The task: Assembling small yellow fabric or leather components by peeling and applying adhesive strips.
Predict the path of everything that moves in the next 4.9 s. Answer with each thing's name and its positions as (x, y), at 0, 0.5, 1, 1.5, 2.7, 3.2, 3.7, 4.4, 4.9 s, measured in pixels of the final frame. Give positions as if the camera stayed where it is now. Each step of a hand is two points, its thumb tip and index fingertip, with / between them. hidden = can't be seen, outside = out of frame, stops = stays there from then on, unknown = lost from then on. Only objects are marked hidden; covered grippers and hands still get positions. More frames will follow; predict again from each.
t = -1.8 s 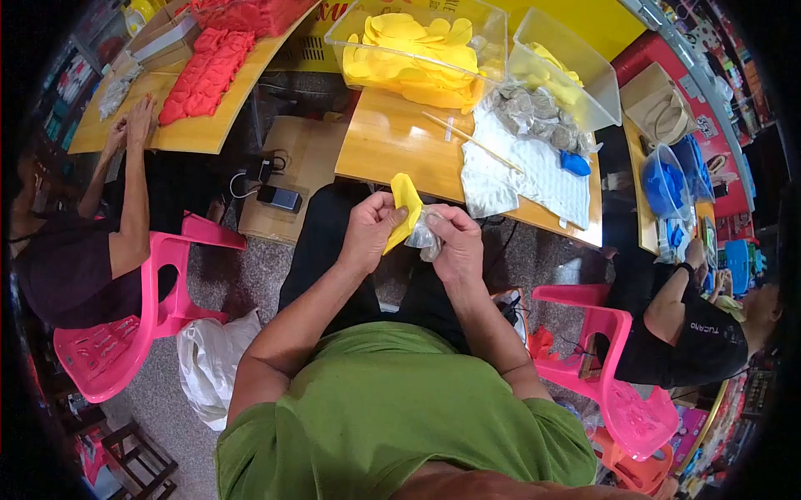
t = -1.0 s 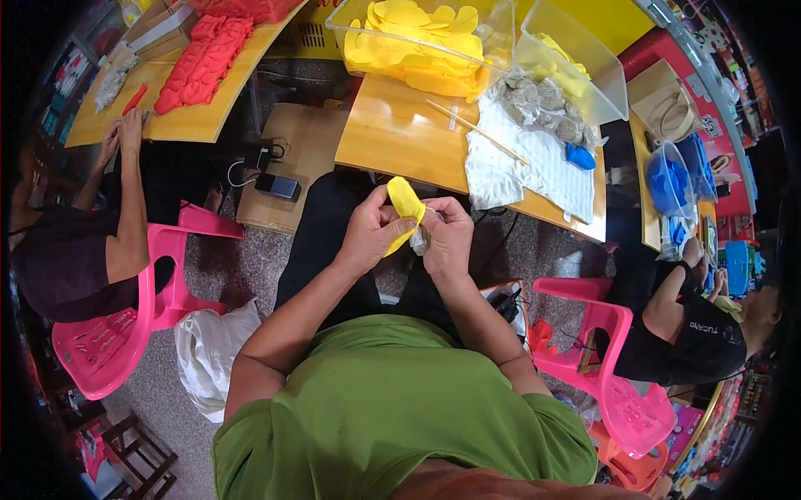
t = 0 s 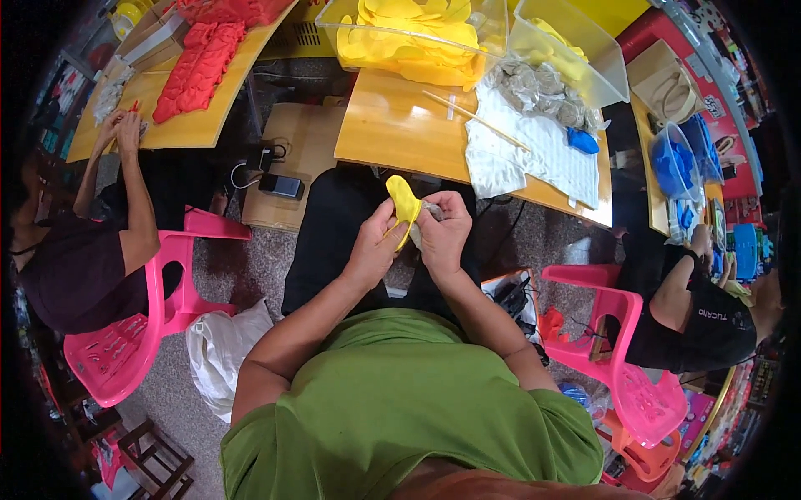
yellow fabric pouch: (404, 206) (388, 194) (388, 215) (389, 224) (375, 214) (382, 221) (392, 212) (388, 191) (380, 199)
small grey filling packet: (424, 221) (419, 219) (414, 216) (420, 216) (394, 237) (396, 249) (392, 240) (393, 217) (386, 223)
left hand: (409, 221)/(409, 197) (396, 209)/(395, 197) (409, 241)/(406, 203) (396, 215)/(388, 208) (390, 222)/(391, 197) (404, 238)/(394, 192) (382, 214)/(386, 205) (380, 209)/(376, 203) (378, 211)/(374, 209)
right hand: (418, 207)/(421, 203) (401, 223)/(395, 208) (406, 208)/(406, 196) (407, 215)/(408, 208) (412, 239)/(402, 225) (411, 224)/(413, 217) (424, 217)/(431, 214) (395, 210)/(405, 194) (393, 223)/(390, 210)

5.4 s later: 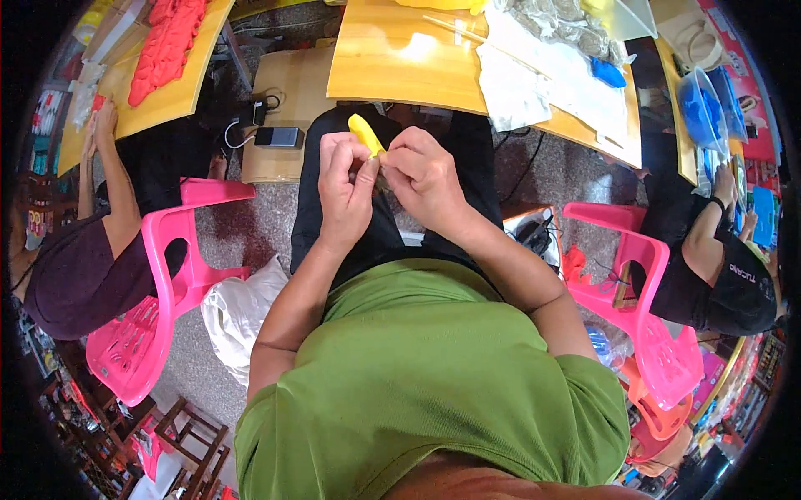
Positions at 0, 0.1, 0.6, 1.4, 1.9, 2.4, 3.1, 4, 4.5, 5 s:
yellow fabric pouch: (367, 136) (365, 134) (366, 148) (358, 157) (361, 158) (377, 178) (375, 169) (380, 157) stops
small grey filling packet: (391, 168) (391, 169) (388, 174) (384, 183) (379, 189) (391, 200) (388, 192) (400, 174) (407, 166) hidden
left hand: (376, 155)/(367, 157) (373, 156)/(364, 156) (380, 167)/(373, 170) (371, 175)/(362, 178) (366, 178)/(359, 179) (390, 200)/(370, 194) (396, 187)/(390, 159) (386, 173)/(379, 156) (393, 186)/(379, 156) (377, 166)/(376, 150)
right hand: (388, 168)/(387, 163) (385, 162)/(383, 156) (386, 157)/(392, 155) (377, 157)/(382, 156) (377, 170)/(377, 166) (397, 181)/(399, 181) (396, 181)/(396, 181) (390, 183)/(396, 173) (401, 168)/(412, 165) (394, 175)/(399, 170)

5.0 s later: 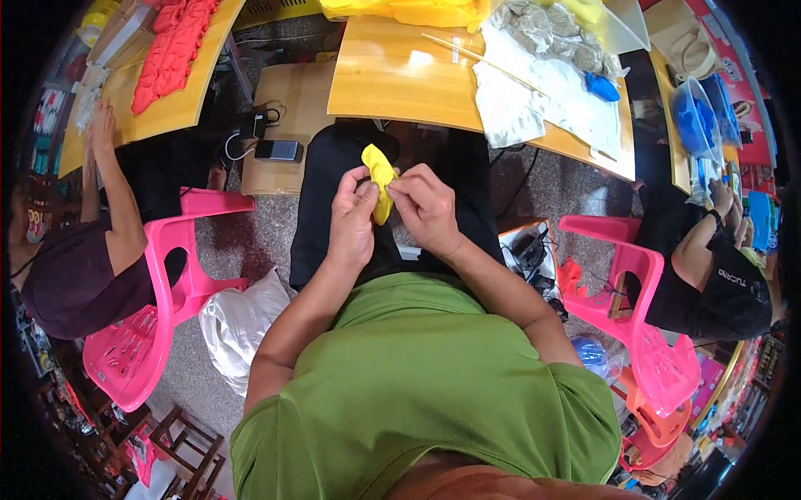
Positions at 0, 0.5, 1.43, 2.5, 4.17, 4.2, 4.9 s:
yellow fabric pouch: (380, 179) (381, 186) (374, 188) (392, 199) (397, 200) (407, 198) (400, 202)
small grey filling packet: hidden hidden (388, 192) (389, 211) hidden hidden hidden
left hand: (376, 183)/(375, 167) (377, 190)/(371, 170) (370, 194)/(378, 178) (399, 207)/(399, 181) (408, 234)/(419, 193) (406, 236)/(418, 199) (397, 202)/(398, 188)
right hand: (392, 192)/(397, 186) (394, 191)/(391, 178) (404, 197)/(404, 193) (405, 208)/(408, 215) (420, 199)/(414, 202) (419, 199)/(415, 203) (409, 207)/(409, 206)

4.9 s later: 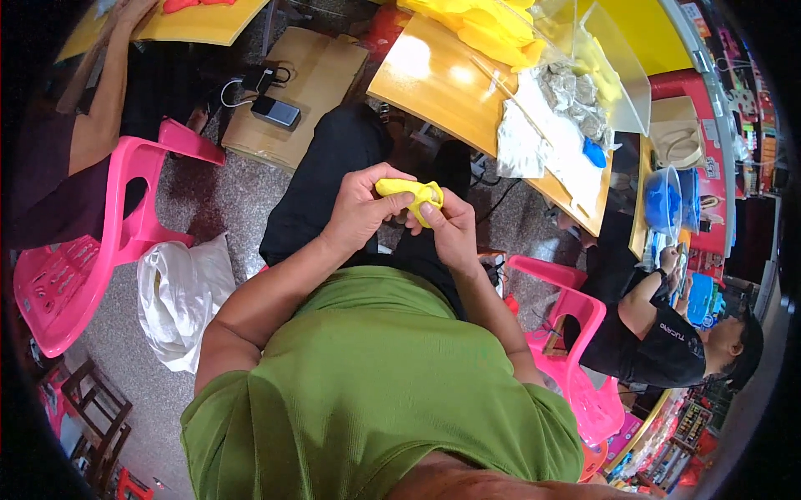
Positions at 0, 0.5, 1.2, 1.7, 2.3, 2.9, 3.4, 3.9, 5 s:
yellow fabric pouch: (413, 196) (410, 196) (401, 190) (403, 197) (416, 186) (448, 176) (417, 196) (419, 206) (434, 211)
left hand: (413, 195)/(415, 183) (402, 181)/(404, 185) (394, 189)/(395, 186) (393, 183)/(397, 178) (397, 196)/(397, 186) (388, 221)/(410, 174) (407, 200)/(416, 177) (415, 213)/(423, 191) (424, 207)/(420, 198)
right hand: (419, 204)/(416, 203) (422, 198)/(415, 200) (410, 216)/(409, 207) (416, 213)/(412, 205) (432, 194)/(426, 200) (445, 199)/(447, 183) (427, 212)/(445, 184) (430, 214)/(444, 211) (445, 201)/(460, 190)

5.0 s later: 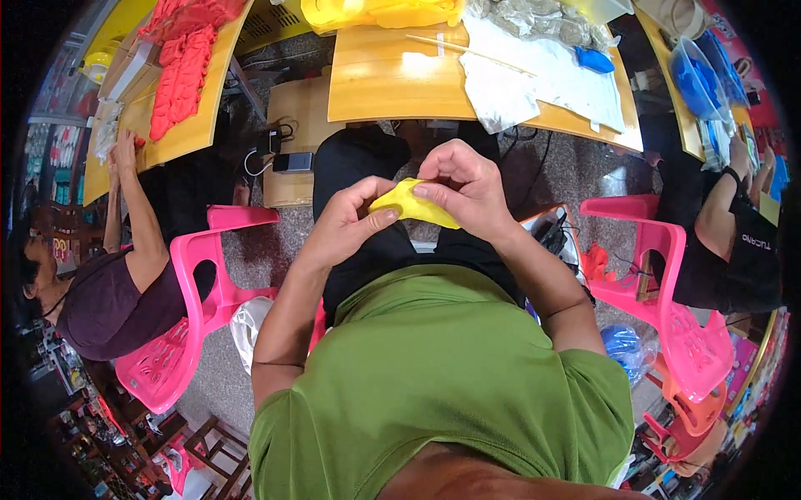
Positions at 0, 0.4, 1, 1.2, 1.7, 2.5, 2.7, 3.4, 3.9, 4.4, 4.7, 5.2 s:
yellow fabric pouch: (413, 204) (401, 181) (425, 161) (435, 152) (424, 145) (432, 154) (429, 145) outside hidden hidden hidden hidden
yellow fabric pouch: hidden hidden hidden hidden hidden hidden hidden hidden hidden hidden outside (410, 100)
left hand: (401, 205)/(401, 196) (395, 186)/(392, 189) (411, 159)/(407, 148) (416, 148)/(411, 141) (415, 135)/(410, 135) (434, 146)/(431, 137) (434, 145)/(429, 140) (396, 83)/(378, 63) (404, 88)/(386, 67) (404, 84)/(387, 65) (402, 81)/(386, 63) (406, 110)/(410, 113)
right hand: (416, 191)/(427, 173) (416, 190)/(414, 179) (434, 149)/(429, 149) (445, 132)/(432, 133) (440, 136)/(429, 128) (447, 140)/(447, 140) (445, 156)/(446, 145) outside outside outside outside (440, 96)/(442, 98)

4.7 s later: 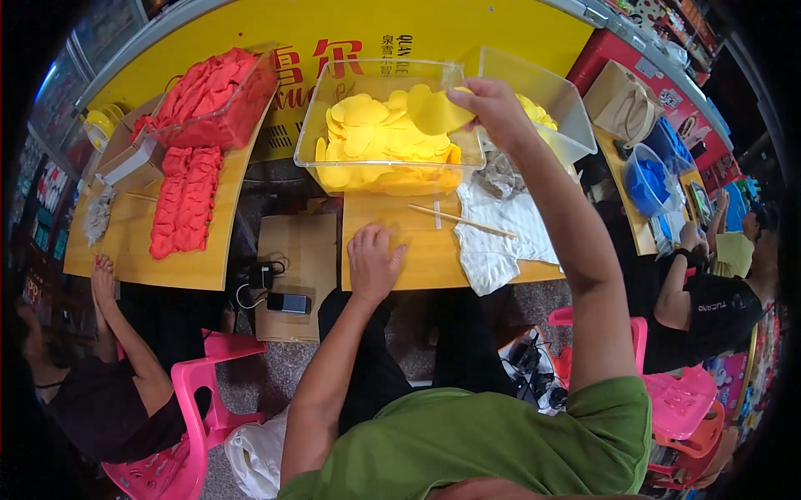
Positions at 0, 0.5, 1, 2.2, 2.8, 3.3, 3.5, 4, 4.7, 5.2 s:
yellow fabric pouch: (441, 111) (422, 285) (421, 325) (413, 358) (403, 340) (403, 363) (405, 355) (399, 346) (410, 362) (416, 366)
left hand: (403, 249)/(389, 231) (420, 295)/(422, 296) (428, 327)/(424, 337) (414, 345)/(423, 328) (394, 343)/(400, 334) (408, 368)/(414, 364) (401, 359)/(397, 341) (394, 369)/(388, 339) (402, 364)/(402, 339) (409, 367)/(405, 340)
right hand: (442, 99)/(447, 108) (446, 280)/(447, 280) (430, 355)/(436, 343) (418, 377)/(428, 372) (419, 345)/(429, 347) (415, 353)/(423, 350) (417, 351)/(425, 347) (421, 350)/(418, 334) (421, 346)/(420, 344) (425, 345)/(428, 345)

